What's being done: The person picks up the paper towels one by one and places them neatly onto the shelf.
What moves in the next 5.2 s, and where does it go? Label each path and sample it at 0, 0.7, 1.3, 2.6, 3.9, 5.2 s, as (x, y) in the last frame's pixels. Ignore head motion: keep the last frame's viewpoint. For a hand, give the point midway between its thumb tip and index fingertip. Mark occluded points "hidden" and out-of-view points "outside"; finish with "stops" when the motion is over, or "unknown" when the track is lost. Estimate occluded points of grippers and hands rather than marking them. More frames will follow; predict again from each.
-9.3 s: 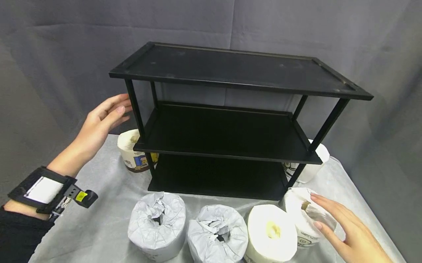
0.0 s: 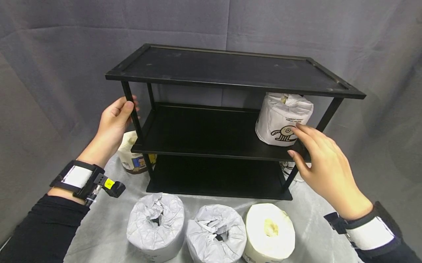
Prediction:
cream wrapped paper roll with colorful cartoon: (269, 234) (269, 234) (269, 234) (269, 234) (267, 235) (272, 213)
right hand: (288, 140) (289, 165) (287, 200) (266, 241) (262, 245) (273, 225)

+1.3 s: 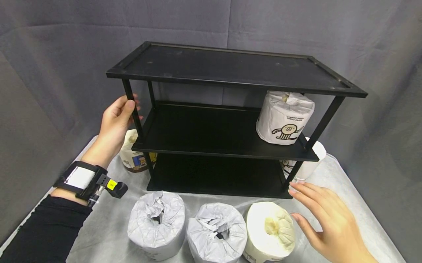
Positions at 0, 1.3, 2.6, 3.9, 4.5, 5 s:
cream wrapped paper roll with colorful cartoon: (270, 233) (270, 233) (268, 233) (273, 211) (277, 197) (274, 186)
right hand: (288, 198) (267, 239) (263, 243) (274, 224) (278, 211) (277, 202)

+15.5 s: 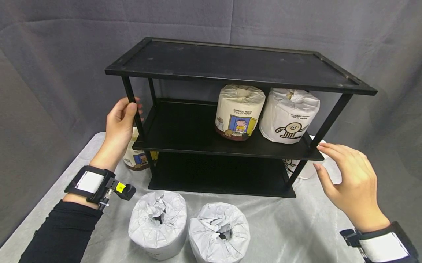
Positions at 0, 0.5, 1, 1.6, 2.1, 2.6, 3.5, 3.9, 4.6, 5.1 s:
right hand: (313, 151) (326, 146) (324, 147) (322, 148) (319, 148) (313, 151) (302, 155) (302, 156) (302, 160) (307, 162)

